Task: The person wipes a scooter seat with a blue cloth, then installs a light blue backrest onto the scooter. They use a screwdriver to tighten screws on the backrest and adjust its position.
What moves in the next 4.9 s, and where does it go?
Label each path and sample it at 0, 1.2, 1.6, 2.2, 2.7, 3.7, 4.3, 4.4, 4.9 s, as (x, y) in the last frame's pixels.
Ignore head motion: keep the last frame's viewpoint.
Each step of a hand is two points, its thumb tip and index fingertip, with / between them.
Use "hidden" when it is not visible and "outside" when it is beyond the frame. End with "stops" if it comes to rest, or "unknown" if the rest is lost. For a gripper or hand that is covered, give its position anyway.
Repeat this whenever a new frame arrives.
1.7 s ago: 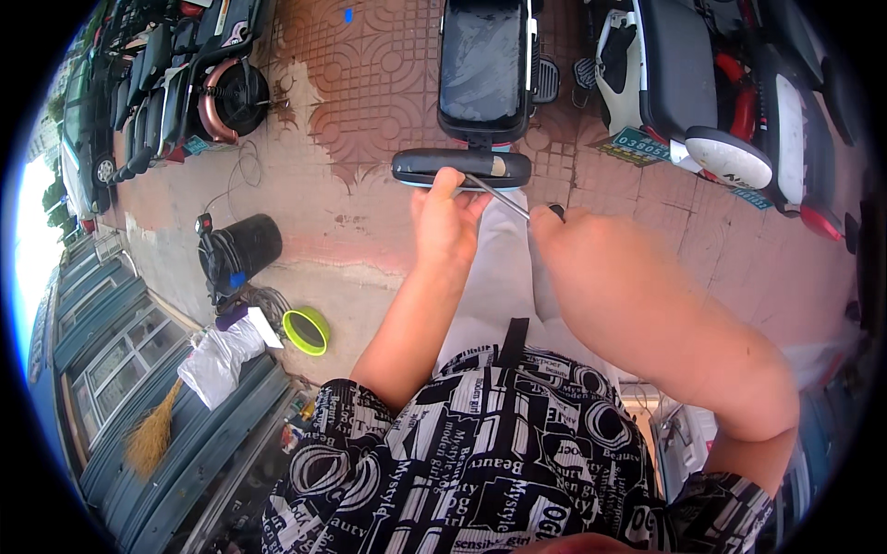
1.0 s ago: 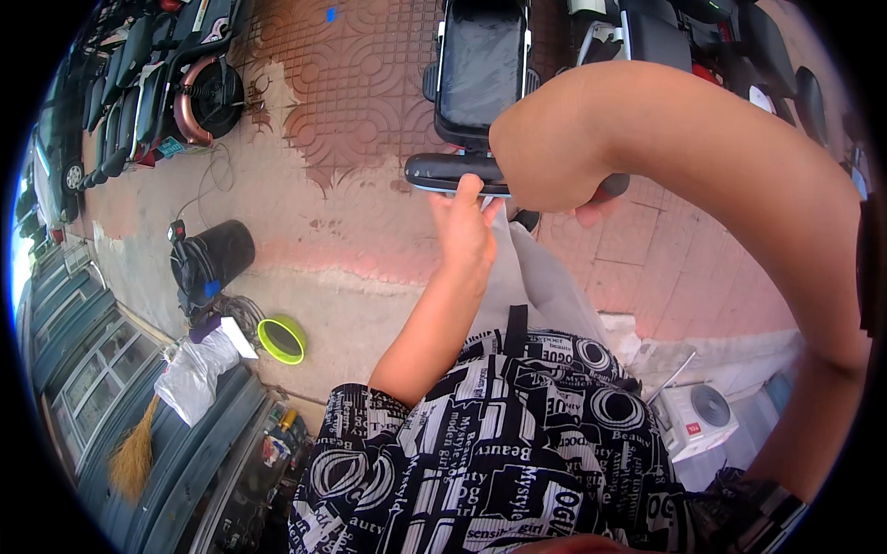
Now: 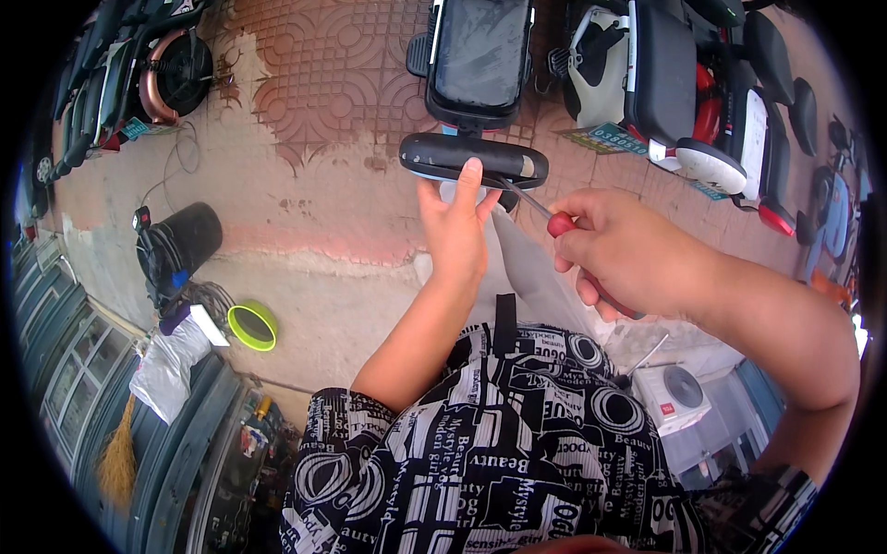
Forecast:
red-handled screwdriver: (553, 219) (546, 228) (545, 234) (545, 235) (537, 230) (595, 192) (601, 247) (594, 252) (564, 240)
left hand: (471, 162)/(455, 152) (475, 163)/(452, 150) (477, 173)/(450, 153) (479, 176)/(458, 159) (473, 184)/(457, 169) (484, 191)/(459, 137) (481, 167)/(460, 135) (479, 160)/(457, 129) (478, 139)/(454, 106)
right hand: (569, 244)/(571, 261) (559, 256)/(566, 256) (559, 268)/(565, 256) (566, 282)/(563, 260) (564, 294)/(563, 263) (672, 223)/(646, 202) (635, 297)/(624, 251) (621, 300)/(614, 252) (584, 288)/(581, 242)

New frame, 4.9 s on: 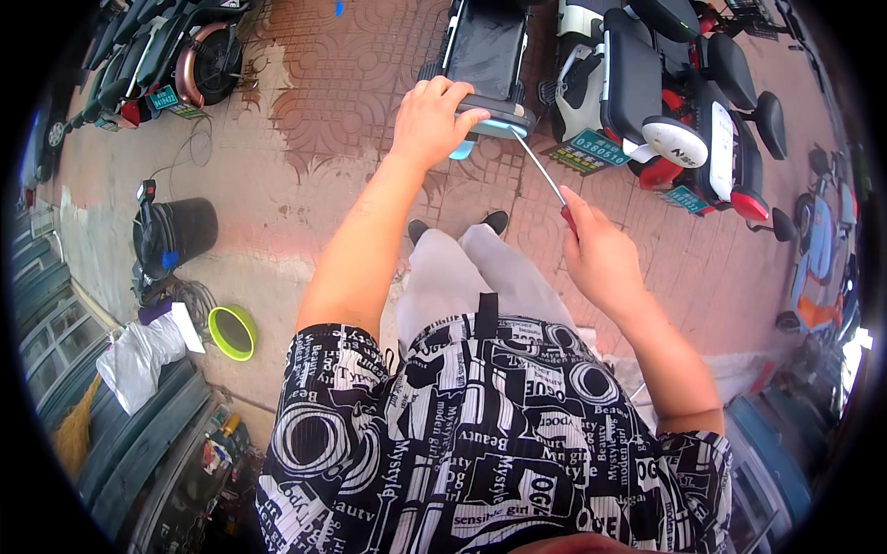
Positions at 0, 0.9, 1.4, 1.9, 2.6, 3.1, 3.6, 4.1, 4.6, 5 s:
red-handled screwdriver: (554, 190) (526, 189) (555, 207) (576, 180) (582, 136) (579, 121) (580, 109) (557, 103) (552, 166) (545, 179)
left hand: (484, 115)/(467, 91) (503, 114)/(485, 94) (504, 111)/(489, 93) (481, 115)/(438, 126) (480, 122)/(444, 123) (482, 126)/(449, 119) (482, 128)/(448, 122) (482, 132)/(443, 127) (477, 137)/(446, 129) (464, 138)/(448, 133)
right hand: (574, 232)/(569, 192) (512, 237)/(534, 198) (556, 243)/(566, 206) (593, 216)/(589, 180) (621, 150)/(596, 133) (620, 123)/(600, 118) (616, 111)/(598, 110) (578, 96)/(573, 115) (567, 189)/(555, 183) (556, 202)/(543, 193)

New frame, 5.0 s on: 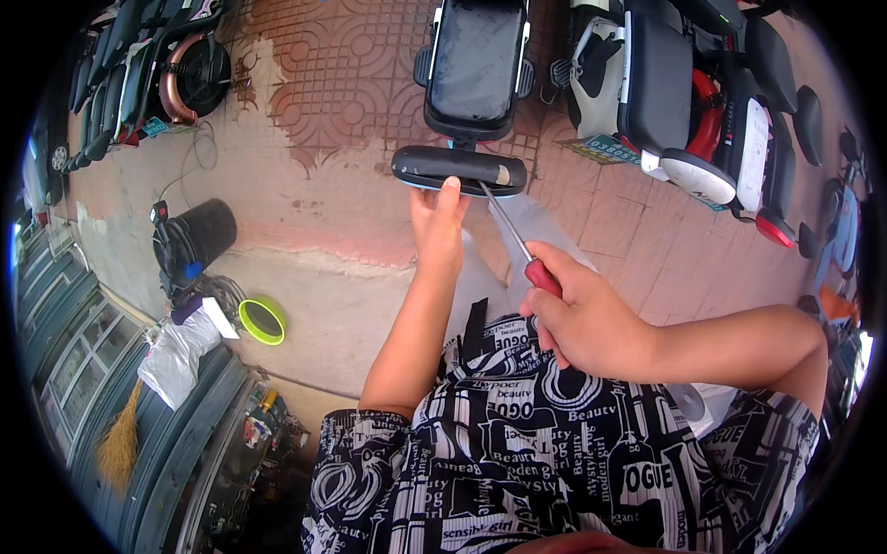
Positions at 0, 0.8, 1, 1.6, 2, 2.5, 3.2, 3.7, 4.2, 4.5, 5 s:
red-handled screwdriver: (527, 256) (515, 261) (512, 264) (502, 268) (496, 270) (490, 272) (499, 271) (495, 267) (488, 274) stops
left hand: (449, 178)/(435, 164) (434, 193)/(440, 175) (430, 194)/(437, 178) (426, 188)/(433, 181) (433, 173)/(432, 163) stops
right hand: (531, 296)/(527, 263) (513, 302)/(512, 253) (514, 301)/(512, 272) (499, 308)/(495, 267) (490, 306)/(486, 270) (484, 307)/(484, 262) (496, 306)/(494, 257) (491, 301)/(488, 256) (481, 309)/(479, 258) stops

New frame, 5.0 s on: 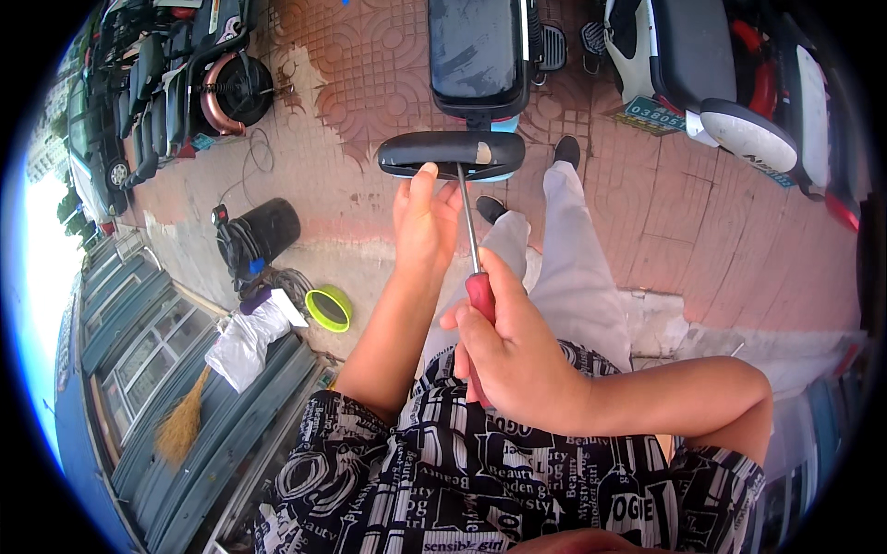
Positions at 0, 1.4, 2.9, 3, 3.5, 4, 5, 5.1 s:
red-handled screwdriver: (477, 271) (499, 287) (454, 306) (418, 382) (584, 254) (574, 247) (541, 248) (541, 248)
left hand: (430, 166)/(432, 154) (447, 177)/(443, 165) (453, 148)/(444, 139) (454, 145)/(447, 136) (487, 166)/(448, 108) (488, 162)/(466, 128) stops
right hand: (461, 312)/(478, 254) (483, 334)/(493, 272) (446, 360)/(442, 314) (427, 436)/(425, 352) (596, 299)/(606, 264) (585, 285)/(595, 254) (544, 285)/(552, 257) (545, 284)/(553, 257)

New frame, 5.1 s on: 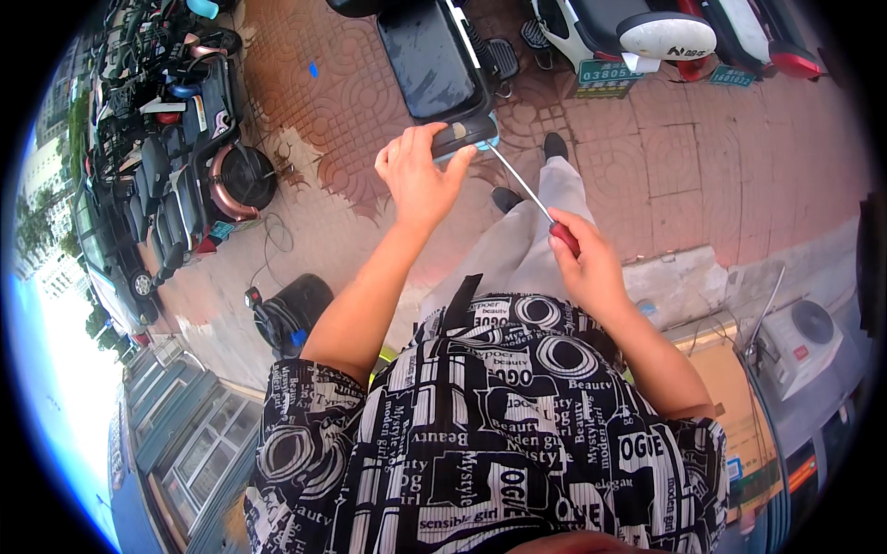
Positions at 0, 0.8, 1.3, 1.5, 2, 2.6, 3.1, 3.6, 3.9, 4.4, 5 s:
red-handled screwdriver: (542, 209) (569, 182) (560, 149) (515, 103) (438, 51) (376, 294) (365, 363) (476, 464) (430, 466) (447, 489) (494, 508)
left hand: (471, 153)/(442, 130) (474, 140)/(451, 124) (441, 140)/(424, 121) (505, 238)/(490, 229) (671, 344)/(673, 339) (601, 364)/(604, 357) (564, 395)/(563, 390) (512, 445)/(514, 439) (531, 465)/(536, 458) (529, 484)/(529, 480) (545, 494)/(544, 492)
right hand: (557, 240)/(555, 213) (601, 212)/(593, 186) (590, 179)/(589, 153) (543, 131)/(543, 110) (463, 78)/(459, 51) (462, 231)/(464, 224) (377, 359)/(376, 358) (470, 463)/(465, 461) (432, 463)/(429, 463) (445, 487)/(443, 487) (490, 508)/(489, 509)

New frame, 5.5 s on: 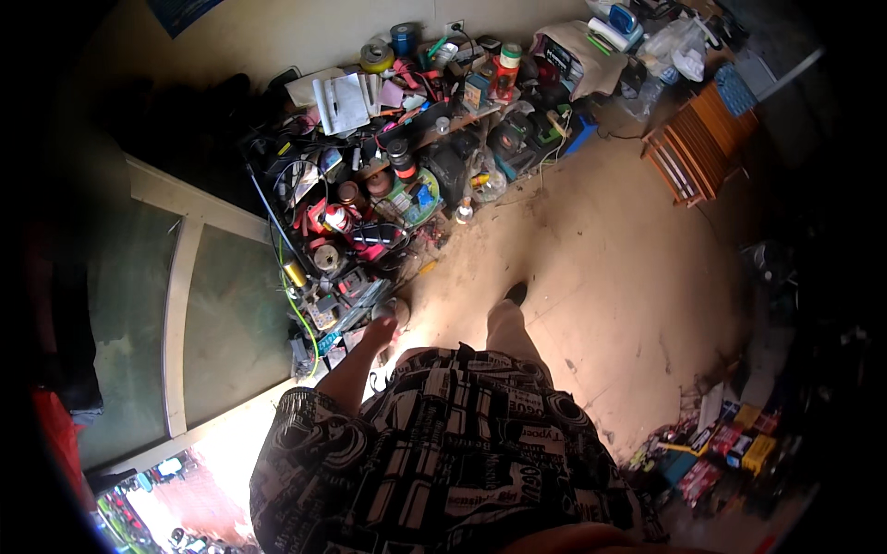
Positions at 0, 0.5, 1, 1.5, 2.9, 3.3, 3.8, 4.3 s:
red-handled screwdriver: (576, 386) (639, 284) (629, 288) (647, 301) (621, 207) (554, 194) (502, 344) (460, 495)
small thin metal hex key: hidden hidden hidden hidden (425, 130) (561, 188) (519, 328) (462, 441)
left hand: (393, 321)/(395, 325) (448, 309)/(445, 309) (451, 169)/(450, 183) (437, 105)/(436, 105) (450, 131)/(448, 131) (557, 202)/(558, 205) (524, 338)/(524, 340) (475, 486)/(471, 482)
right hand: (561, 398)/(565, 401) (634, 303)/(641, 302) (629, 309)/(633, 317) (639, 326)/(644, 333) (619, 224)/(622, 230) (580, 209)/(575, 204) (543, 322)/(521, 311) (444, 442)/(451, 443)

